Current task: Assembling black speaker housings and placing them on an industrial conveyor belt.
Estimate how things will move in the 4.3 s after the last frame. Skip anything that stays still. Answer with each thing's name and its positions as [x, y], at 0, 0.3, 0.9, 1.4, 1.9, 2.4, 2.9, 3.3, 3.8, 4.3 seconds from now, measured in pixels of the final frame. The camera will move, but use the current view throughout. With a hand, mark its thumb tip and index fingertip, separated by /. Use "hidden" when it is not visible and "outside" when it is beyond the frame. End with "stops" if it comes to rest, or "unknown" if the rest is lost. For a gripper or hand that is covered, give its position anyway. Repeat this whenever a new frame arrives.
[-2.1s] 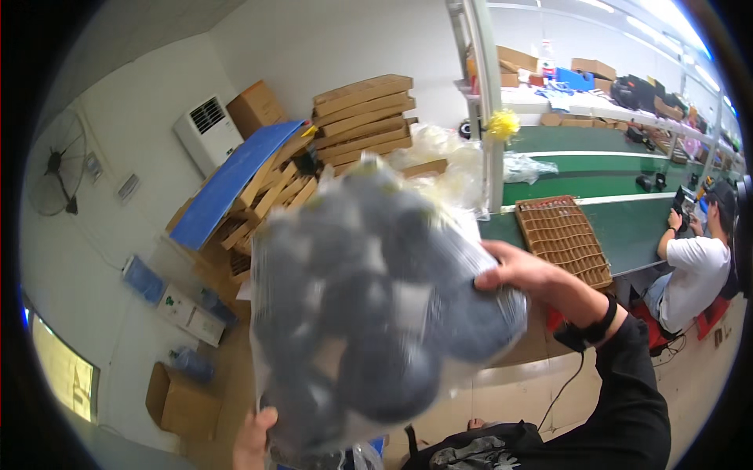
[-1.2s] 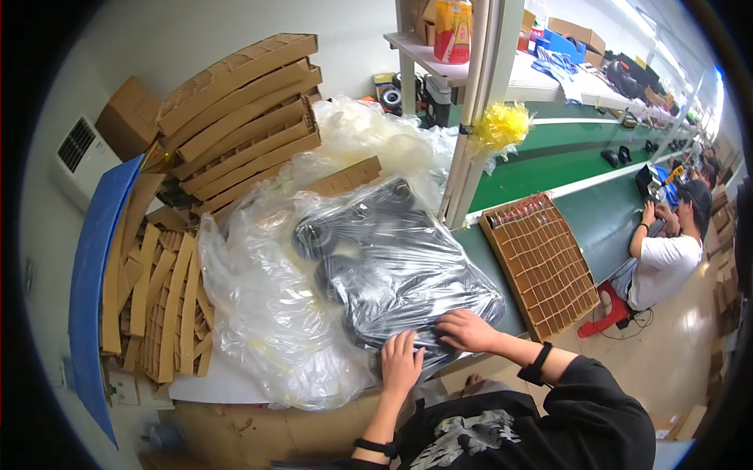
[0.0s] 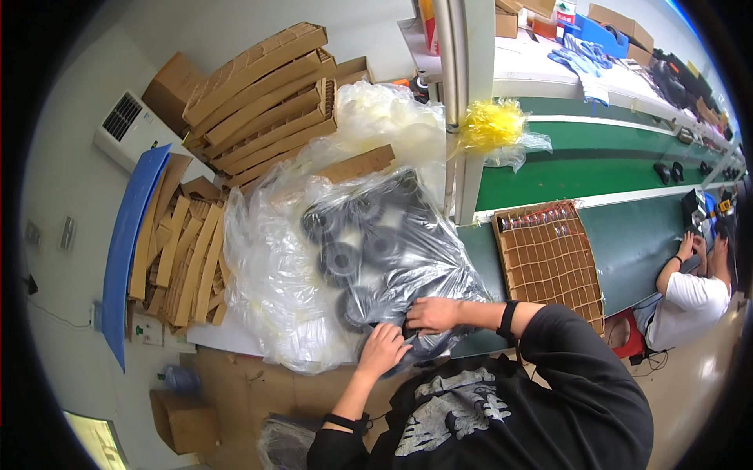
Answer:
black housing shell with grille: hidden [378, 353] [378, 353] [378, 353] [378, 353] [378, 353] [379, 350] [425, 345] [591, 294] [596, 281]
left hand: [411, 345]/[402, 342] [377, 357]/[366, 361] [367, 364]/[356, 371] [380, 375]/[364, 375] [380, 383]/[374, 386] [391, 391]/[389, 385] [394, 365]/[383, 350] [402, 351]/[398, 336] [577, 315]/[568, 293] [578, 302]/[571, 279]
right hand: [422, 335]/[416, 325] [454, 318]/[455, 306] [490, 326]/[489, 317] [492, 327]/[494, 324] [488, 331]/[490, 329] [490, 337]/[492, 326] [463, 354]/[464, 348] [493, 380]/[491, 360] [586, 324]/[593, 310] [585, 311]/[594, 294]

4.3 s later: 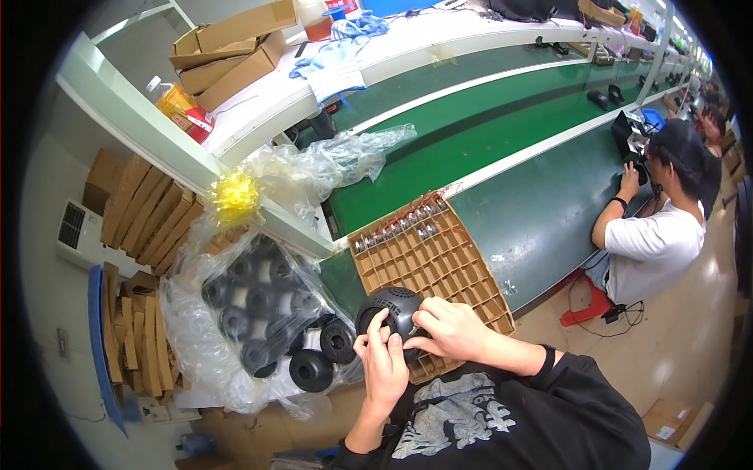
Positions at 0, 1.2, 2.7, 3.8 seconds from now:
black housing shell with grille: [391, 317] [389, 329] [412, 312] [442, 283]
black housing cover half: hidden hidden [345, 380] [293, 384]
left hand: [397, 335]/[381, 312] [373, 308]/[369, 298] [334, 347]/[361, 332] [277, 368]/[288, 357]
right hand: [411, 343]/[421, 321] [387, 331]/[386, 327] [420, 288]/[397, 286] [363, 326]/[367, 321]

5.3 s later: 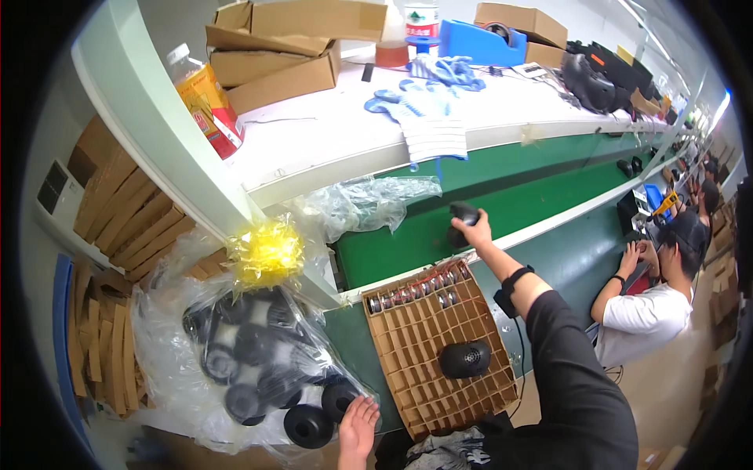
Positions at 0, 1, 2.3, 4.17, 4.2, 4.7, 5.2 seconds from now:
black housing shell with grille: [464, 360] [453, 409] [376, 427] [448, 436] [449, 435] [452, 428] [453, 317]
black housing cover half: [465, 215] [525, 206] stops
small speaker driver with red wire: hidden [461, 302] [446, 298] [461, 442] [461, 440] [450, 423] [453, 321]
left hand: [351, 406]/[362, 398] [379, 403]/[408, 388] [345, 420]/[376, 403] [398, 415]/[425, 403] [398, 415]/[426, 403] [404, 405]/[432, 395] [341, 406]/[348, 397]
right hand: [454, 221]/[480, 210] [466, 372]/[433, 396] [448, 303]/[445, 294] [449, 436]/[442, 420] [448, 436]/[442, 420] [454, 393]/[447, 372] [476, 300]/[471, 302]

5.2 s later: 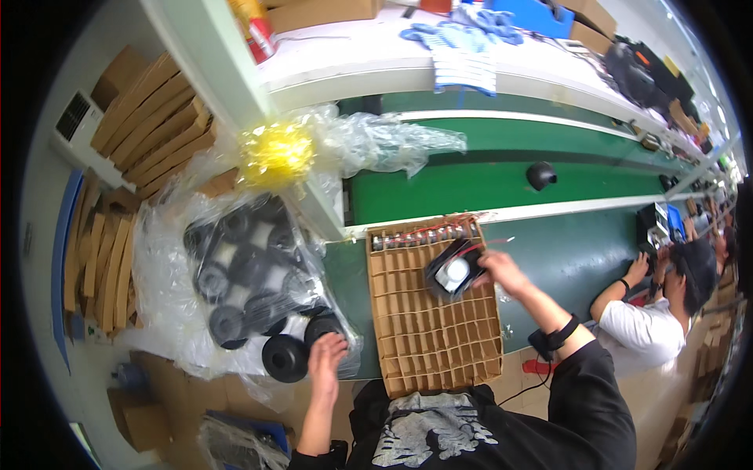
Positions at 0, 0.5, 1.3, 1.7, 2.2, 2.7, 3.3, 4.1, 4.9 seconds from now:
black housing shell with grille: [455, 268] [518, 184] [546, 192] [546, 192] [546, 192] hidden hidden hidden hidden
black housing shell with grille: [285, 357] [286, 355] [358, 344] [387, 356] [388, 353] [390, 350] [396, 352] [384, 337] [321, 348]
small speaker driver with red wire: [454, 273] [519, 185] [527, 190] [527, 190] hidden hidden hidden hidden hidden
left hand: [324, 343]/[333, 335] [299, 361]/[282, 353] [322, 344]/[322, 331] [350, 347]/[360, 336] [348, 339]/[368, 326] [352, 338]/[368, 325] [362, 340]/[370, 327] [360, 332]/[350, 319] [308, 348]/[284, 322]
right hand: [481, 260]/[475, 262] [526, 193]/[519, 191] [393, 373]/[395, 355] [413, 371]/[417, 362] [411, 361]/[412, 354] [414, 358]/[416, 349] [421, 359]/[422, 355] [409, 354]/[420, 347] [306, 152]/[327, 152]

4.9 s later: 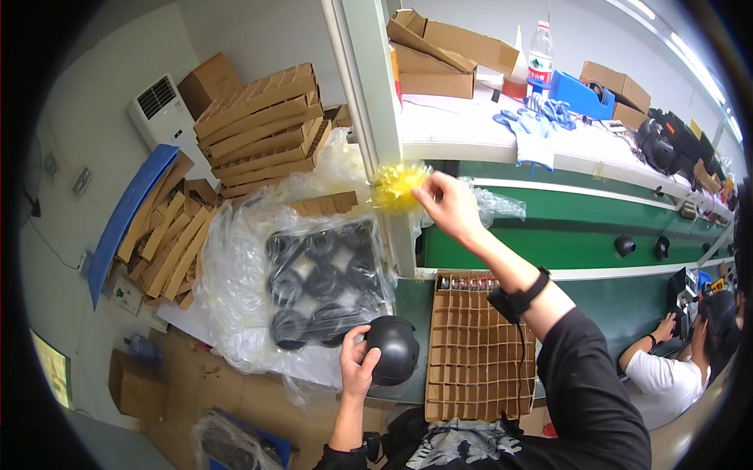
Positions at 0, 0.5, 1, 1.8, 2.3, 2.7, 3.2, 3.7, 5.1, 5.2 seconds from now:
black housing shell with grille: [389, 350] [416, 388] [438, 363] [387, 364] [400, 357] [320, 355] [353, 361] [447, 367] [396, 395] [396, 391]
black housing cover half: hidden hidden [500, 326] [548, 249] [566, 242] stops
left hand: [378, 348]/[361, 325] [372, 360]/[395, 334] [392, 333]/[416, 336] [360, 339]/[375, 346] [369, 330]/[388, 338] [287, 349]/[303, 343] [319, 352]/[335, 352] [435, 389]/[429, 372] [375, 389]/[397, 381] [376, 385]/[399, 378]
right hand: [416, 192]/[430, 196] [441, 407]/[398, 352] [506, 326]/[491, 320] [546, 249]/[545, 256] [460, 335]/[460, 330] [439, 239]/[443, 232] [419, 208]/[452, 211] [459, 369]/[438, 353] [511, 309]/[512, 301] [504, 325]/[503, 318]

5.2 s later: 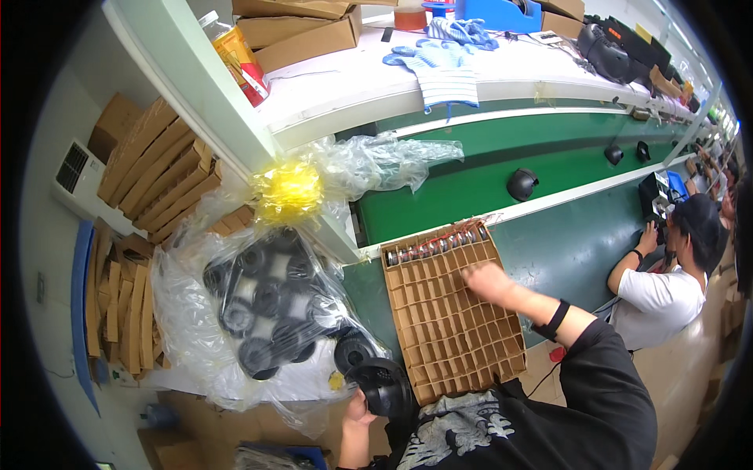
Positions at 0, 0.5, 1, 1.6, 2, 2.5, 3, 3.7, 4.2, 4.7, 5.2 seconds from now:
black housing shell with grille: [381, 388] [398, 386] [421, 378] [440, 383] [437, 381] [436, 382] [461, 293] [509, 185] [515, 179] [521, 182] [537, 217]
round black speaker housing: [353, 355] [353, 355] [353, 355] [353, 355] [353, 355] [353, 355] [352, 349] [346, 360] [341, 369] [367, 387] [387, 363]
small speaker driver with red wire: [470, 268] [465, 310] [474, 348] [447, 385] [444, 382] [437, 378] [460, 297] [508, 188] [514, 183] [520, 185] [536, 219]
left hand: [358, 389]/[381, 372] [368, 392]/[387, 366] [388, 367]/[415, 355] [403, 372]/[425, 359] [401, 369]/[421, 359] [400, 366]/[431, 354] [374, 357]/[367, 348] [355, 367]/[345, 356] [327, 385]/[323, 376] [352, 396]/[351, 389] [363, 364]/[364, 358]
right hand: [475, 283]/[472, 275] [473, 298]/[466, 285] [478, 352]/[473, 327] [451, 390]/[445, 373] [448, 391]/[441, 373] [442, 354]/[438, 329] [481, 276]/[477, 280] [515, 204]/[511, 205] [485, 252]/[481, 251] [523, 195]/[519, 201] [544, 237]/[538, 239]

